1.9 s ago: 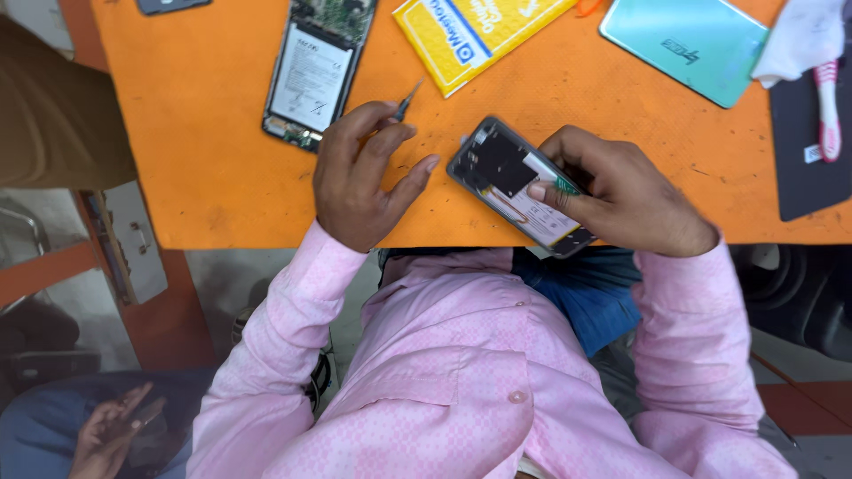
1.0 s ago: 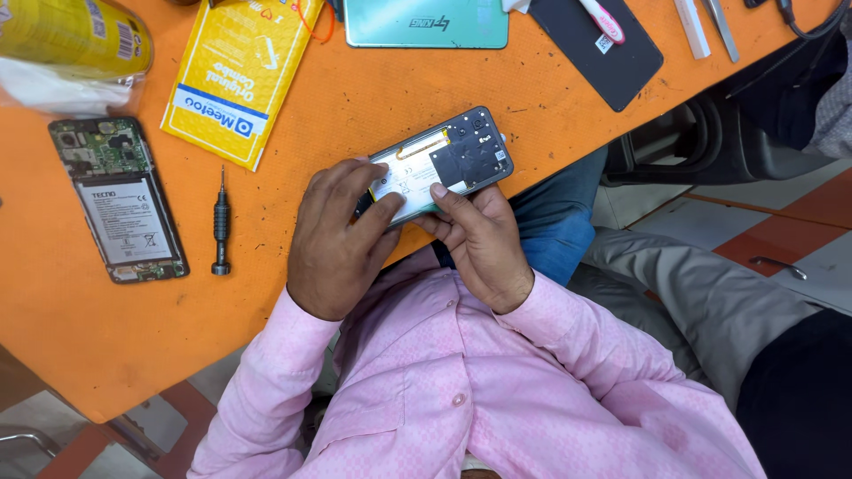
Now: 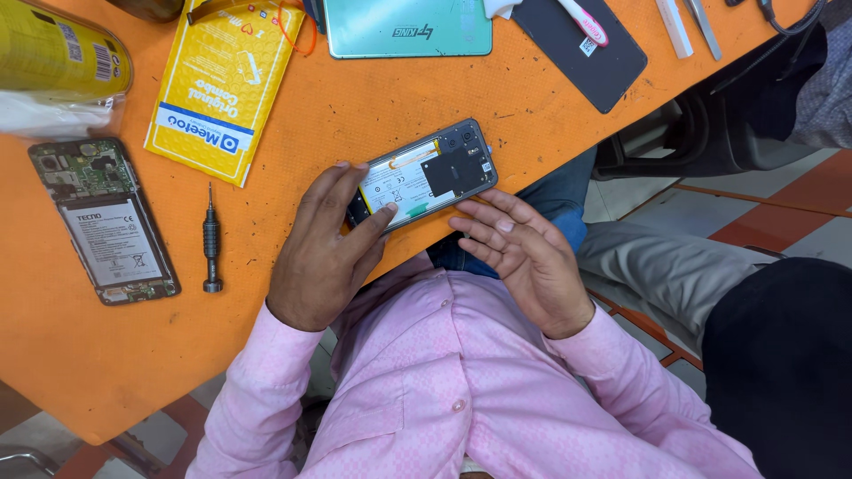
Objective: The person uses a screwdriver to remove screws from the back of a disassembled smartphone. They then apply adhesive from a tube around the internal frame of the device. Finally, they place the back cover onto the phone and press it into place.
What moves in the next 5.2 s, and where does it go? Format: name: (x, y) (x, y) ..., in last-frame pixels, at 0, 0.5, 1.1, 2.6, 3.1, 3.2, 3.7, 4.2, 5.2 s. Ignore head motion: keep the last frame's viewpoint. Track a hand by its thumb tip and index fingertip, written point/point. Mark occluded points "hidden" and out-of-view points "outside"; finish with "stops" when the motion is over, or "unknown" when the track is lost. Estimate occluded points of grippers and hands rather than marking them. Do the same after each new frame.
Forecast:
blue phone back cover with black inside: (580, 40) (580, 40) (545, 25) (534, 16) (556, 34) (563, 38) (708, 58) (604, 131) (292, 159)
pink and white toothbrush: (579, 16) (579, 16) (579, 16) (579, 16) (517, 2) outside hidden hidden hidden
white cleaning cloth: (501, 7) (501, 7) (501, 7) outside outside outside hidden hidden hidden
left hand: (382, 242)/(390, 206) (393, 253)/(384, 209) (388, 251)/(349, 191) outside outside outside (462, 26)/outside (606, 281)/(566, 154) (301, 216)/(262, 182)
right hand: (505, 221)/(481, 191) (555, 185)/(544, 162) (563, 46)/(573, 32) (536, 82)/(589, 4) (578, 59)/(594, 34) (596, 60)/(601, 50) (701, 111)/(666, 112) (559, 165)/(529, 198) (526, 192)/(530, 190)

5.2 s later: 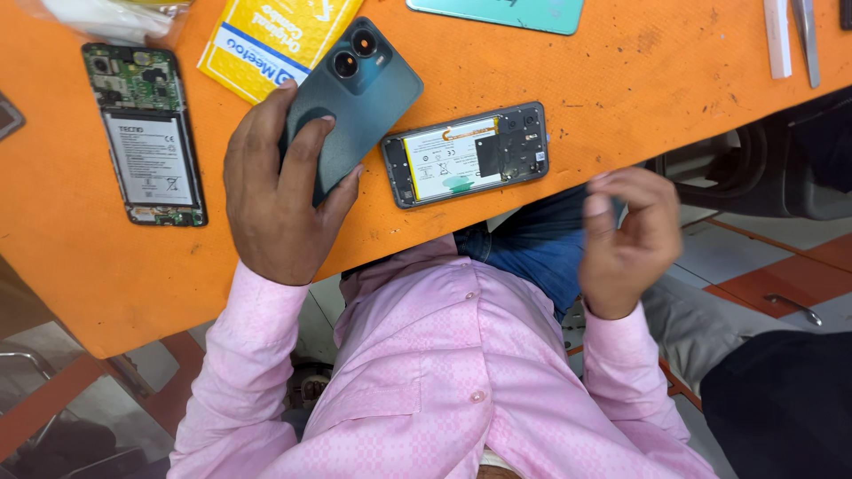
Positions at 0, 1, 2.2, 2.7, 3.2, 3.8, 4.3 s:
yellow and white adhesive tube: hidden hidden hidden hidden hidden (447, 205) (435, 218)
left hand: (351, 171)/(323, 126) (407, 186)/(386, 150) (494, 222)/(460, 148) (490, 220)/(457, 149) (478, 215)/(442, 145) (409, 186)/(432, 200) (410, 182)/(432, 212)
right hand: (595, 191)/(600, 190) (478, 205)/(480, 183) unknown

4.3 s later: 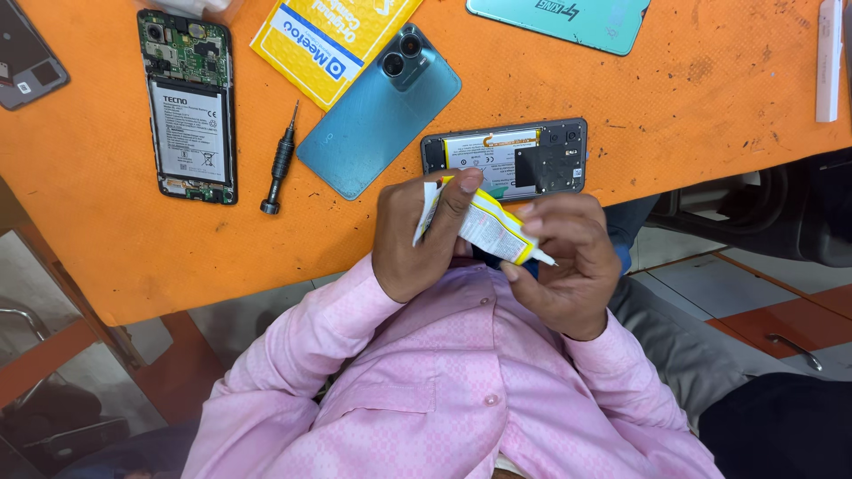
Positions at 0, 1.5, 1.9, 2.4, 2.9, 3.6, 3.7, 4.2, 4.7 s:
white cleaning cloth: hidden hidden hidden hidden hidden (553, 272) (571, 269) (545, 239) (580, 248)
yellow and white adhesive tube: (485, 221) (578, 178) (520, 228) (442, 168) (437, 162) (500, 259) (511, 266) (518, 276) (511, 238)
left hand: (471, 180)/(479, 214) (392, 122)/(368, 88) (495, 207)/(510, 224) (398, 143)/(454, 185) (421, 152)/(452, 182) (497, 250)/(495, 284) (508, 273)/(494, 286) (504, 276)/(530, 268) (498, 234)/(517, 231)
right hand: (506, 266)/(536, 230) (589, 218)/(627, 182) (527, 253)/(566, 211) unknown

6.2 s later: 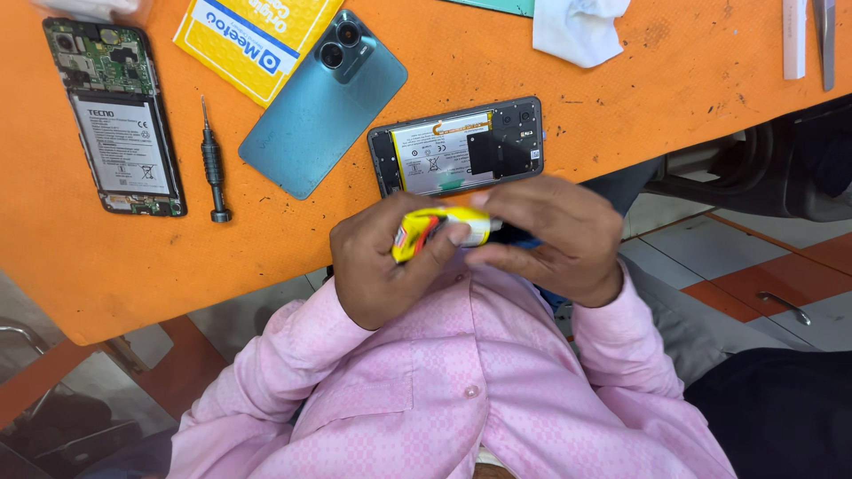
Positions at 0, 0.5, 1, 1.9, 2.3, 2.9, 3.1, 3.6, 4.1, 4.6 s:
yellow and white adhesive tube: (445, 230) (455, 215) (497, 81) (472, 86) (429, 92) (373, 108) (350, 116) (310, 132) (320, 168) (328, 198)
left hand: (459, 229)/(441, 214) (483, 209)/(453, 206) (532, 64)/(488, 83) (507, 70)/(466, 70) (462, 74)/(430, 81) (400, 87)/(371, 98) (374, 93)/(349, 104) (327, 105)/(305, 124) (333, 145)/(314, 158) (345, 177)/(322, 190)
right hand: (474, 259)/(495, 194) (487, 235)/(501, 193) (599, 90)/(599, 37) (594, 96)/(588, 37) (597, 97)/(584, 39) (600, 99)/(582, 41) (599, 99)/(581, 41) (599, 102)/(581, 46) stops

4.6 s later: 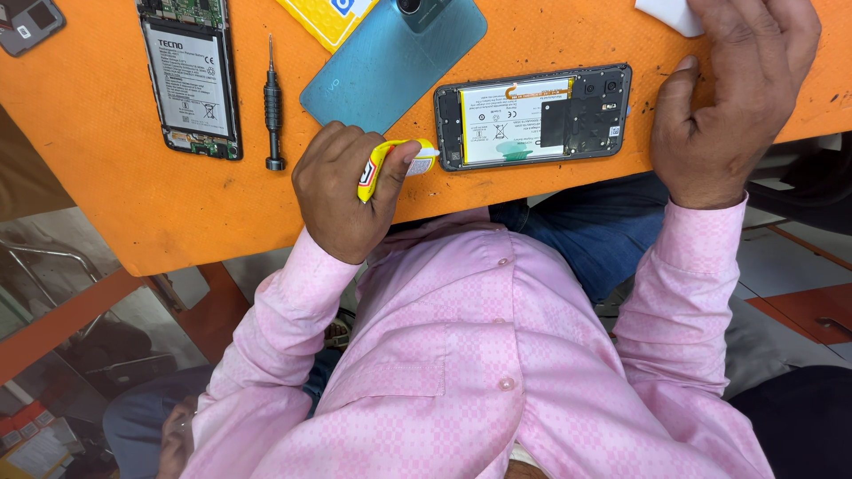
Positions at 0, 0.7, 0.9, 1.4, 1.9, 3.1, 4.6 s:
yellow and white adhesive tube: (394, 165) (410, 184) (417, 183) (440, 181) (470, 177) (541, 176) (579, 132)
left hand: (416, 145)/(389, 156) (435, 175)/(406, 176) (447, 175)/(414, 178) (471, 176)/(435, 176) (504, 173)/(464, 170) (585, 182)/(543, 164) (638, 135)/(590, 118)
right hand: (705, 88)/(693, 18) (702, 94)/(699, 24) (702, 93)/(700, 28) (704, 91)/(706, 29) (706, 93)/(709, 36) (727, 96)/(725, 36) (725, 105)/(721, 36)

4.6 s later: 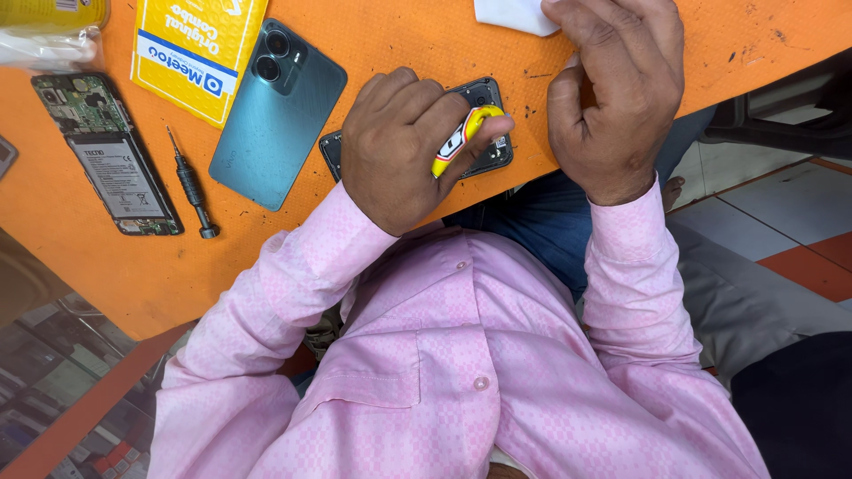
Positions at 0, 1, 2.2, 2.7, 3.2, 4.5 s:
blue phone back cover with black inside: (278, 114) (278, 114) (286, 109) (289, 103) (237, 104) (441, 134)
yellow and white adhesive tube: (463, 137) (399, 118) outside stops
left hand: (509, 131)/(458, 126) (390, 128)/(426, 145) (292, 188)/(218, 137) (303, 183)/(239, 146) (259, 186)/(188, 146) (403, 201)/(387, 133)
right hand: (598, 73)/(557, 12) (495, 167)/(510, 88) (607, 29)/(621, 55) (592, 90)/(604, 100) (569, 109)/(586, 114) (552, 118)/(565, 94)

